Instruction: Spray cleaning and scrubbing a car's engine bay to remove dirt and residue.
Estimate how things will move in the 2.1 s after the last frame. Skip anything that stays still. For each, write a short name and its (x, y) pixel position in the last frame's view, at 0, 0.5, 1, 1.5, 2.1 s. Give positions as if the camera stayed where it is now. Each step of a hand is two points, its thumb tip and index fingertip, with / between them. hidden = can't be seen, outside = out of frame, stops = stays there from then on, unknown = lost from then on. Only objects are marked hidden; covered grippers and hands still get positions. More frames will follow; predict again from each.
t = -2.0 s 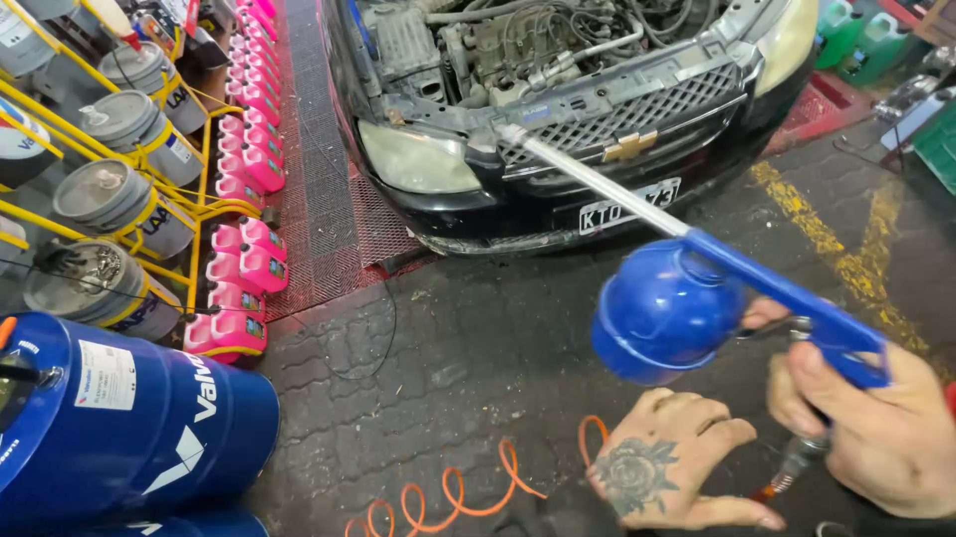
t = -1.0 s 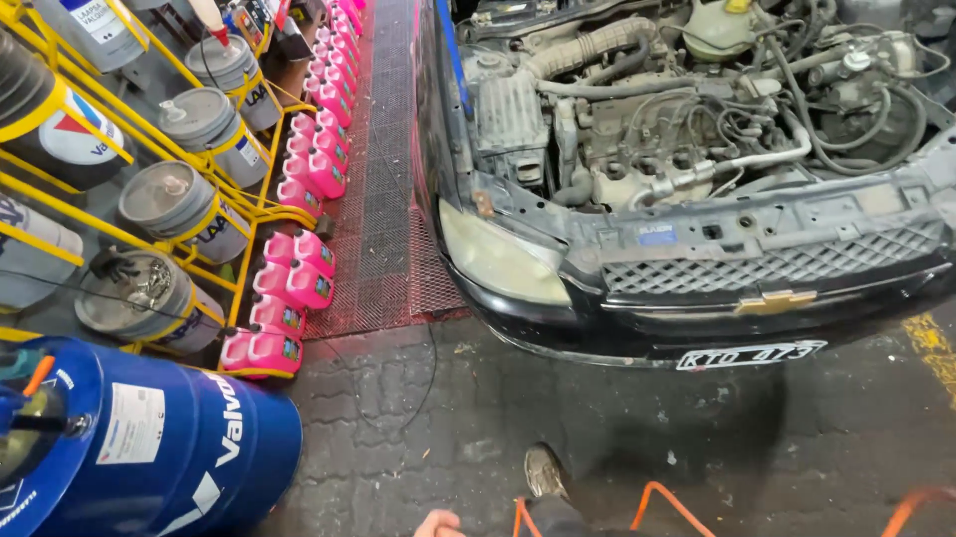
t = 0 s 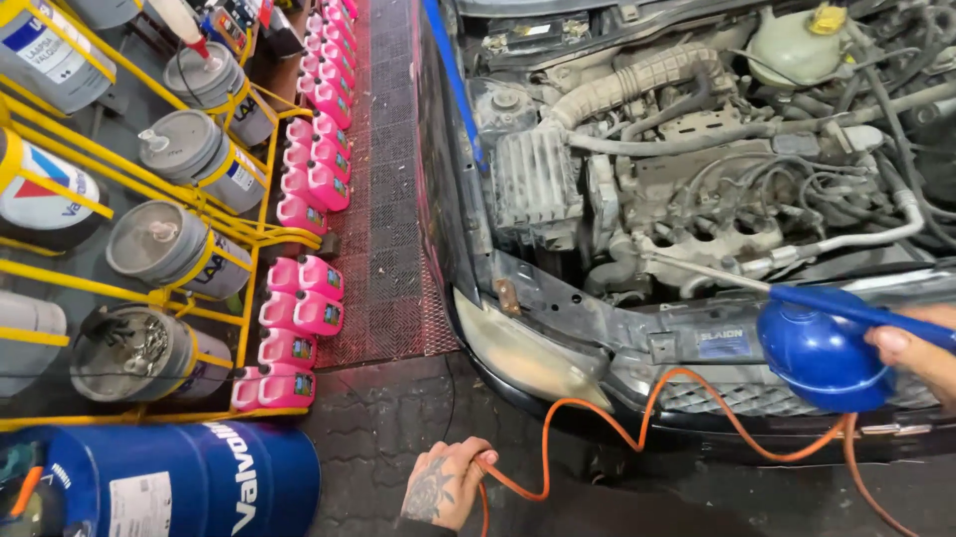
blue spray gun with canister and metal nozzle: (822, 328) (781, 228) (687, 223) (653, 155) (657, 101)
orange coiled air hose: (651, 406) (622, 411) (552, 348) (568, 359) (586, 318)
left hand: (493, 457)/(487, 455) (444, 460)/(446, 461) (417, 457)/(415, 457) (437, 469)/(436, 478) (463, 470)/(465, 469)
right hand: (880, 325)/(871, 315) (805, 202)/(806, 223) (708, 229)/(696, 189) (669, 135)/(663, 115) (665, 74)/(662, 63)

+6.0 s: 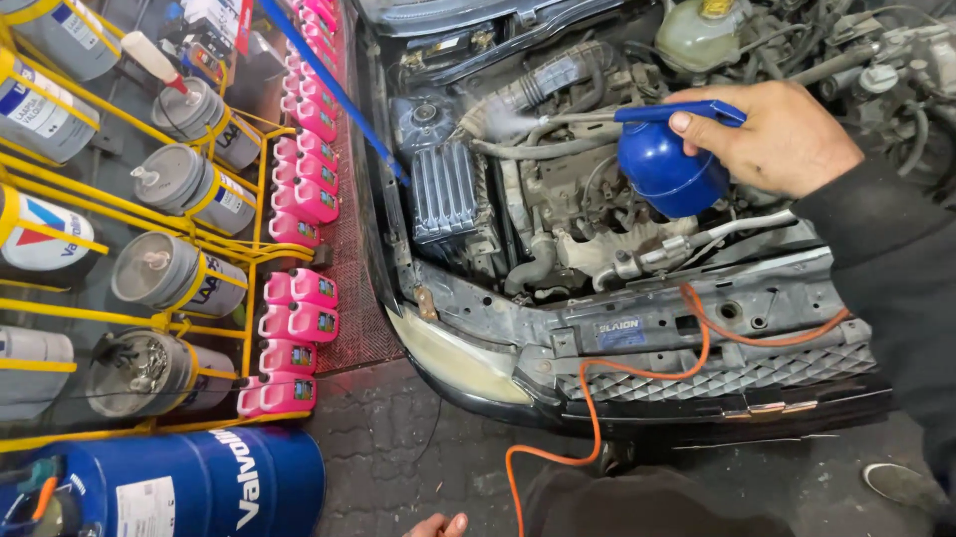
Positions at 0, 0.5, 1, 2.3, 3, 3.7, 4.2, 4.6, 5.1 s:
blue spray gun with canister and metal nozzle: (668, 146) (636, 222) (595, 292) (656, 474) (938, 455) outside outside outside outside
orange coiled air hose: (587, 380) (586, 420) (562, 449) outside outside outside outside outside outside
right hand: (684, 121)/(674, 109) (655, 202)/(643, 181) (603, 279)/(592, 255) (670, 475)/(657, 425) outside/(946, 400) outside/(949, 467) outside outside outside

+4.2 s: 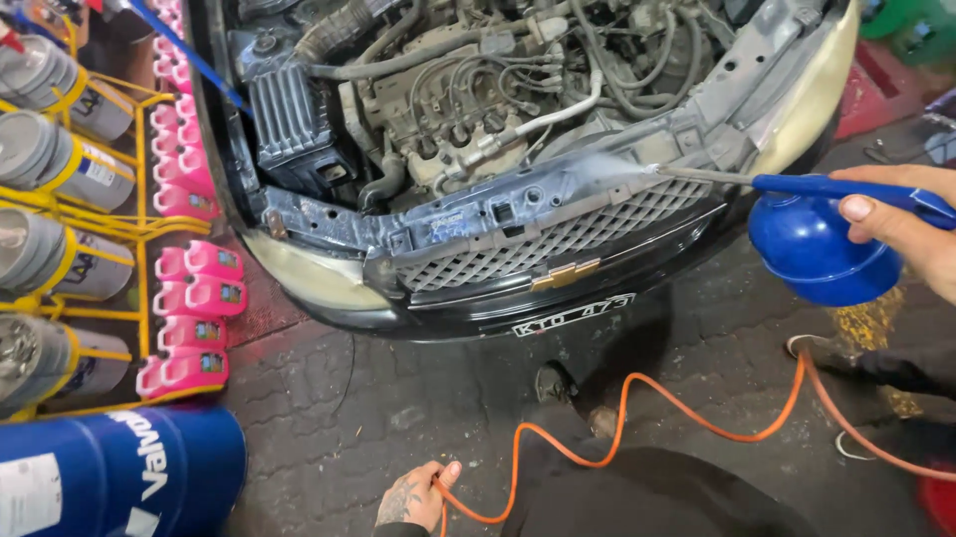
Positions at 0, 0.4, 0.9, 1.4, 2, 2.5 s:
blue spray gun with canister and metal nozzle: (819, 224) outside outside outside outside outside
orange coiled air hose: (630, 382) (662, 369) (670, 347) (745, 297) (760, 282) (731, 273)
left hand: (454, 466)/(443, 484) (461, 417)/(446, 432) (466, 398)/(448, 414) (518, 394)/(495, 397) (540, 423)/(526, 452) (525, 409)/(514, 430)
right hand: (853, 208)/(841, 180) outside outside outside outside outside

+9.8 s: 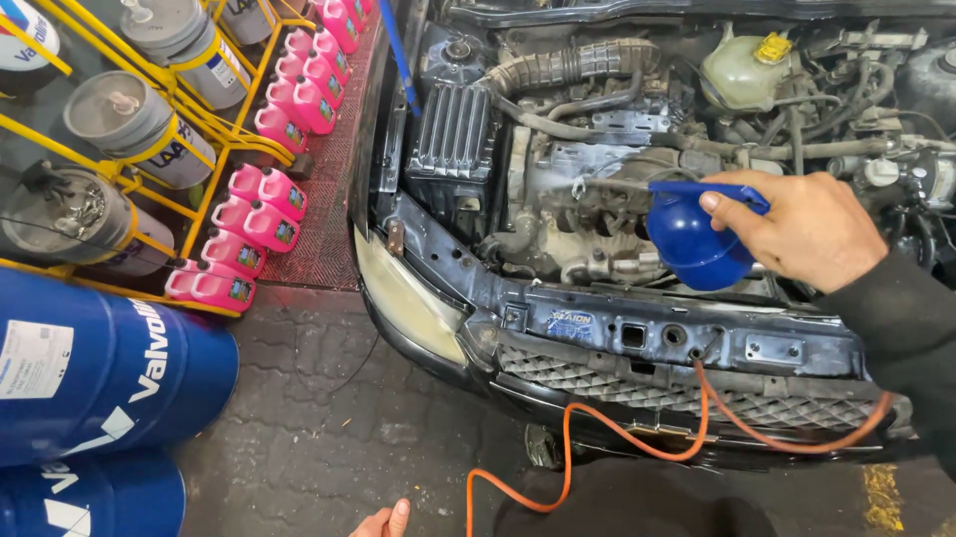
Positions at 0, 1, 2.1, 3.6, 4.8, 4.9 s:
blue spray gun with canister and metal nozzle: (696, 224) (649, 276) (654, 318) (756, 317) (821, 288) (834, 300)
orange coiled air hose: (612, 425) (561, 413) (565, 421) (580, 398) (595, 398) (602, 402)
right hand: (718, 200)/(715, 190) (671, 257)/(667, 240) (666, 308)/(675, 289) (788, 321)/(799, 301) (875, 282)/(883, 266) (881, 289)/(893, 275)

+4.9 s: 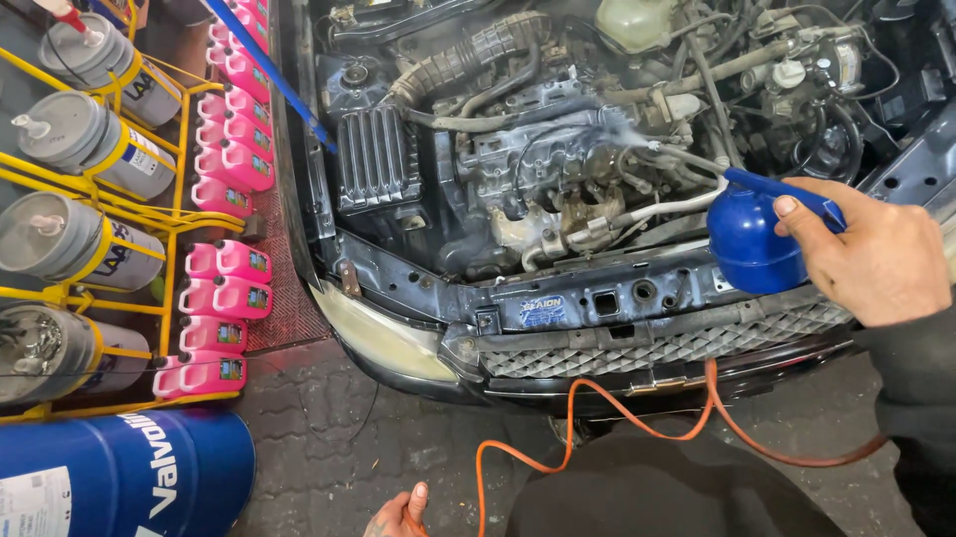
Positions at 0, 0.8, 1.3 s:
blue spray gun with canister and metal nozzle: (757, 222) (771, 203) (774, 188)
left hand: (421, 490)/(414, 516) (422, 478)/(416, 492) (427, 488)/(423, 507)
right hand: (794, 200)/(802, 183) (812, 183)/(822, 169) (812, 161)/(820, 152)

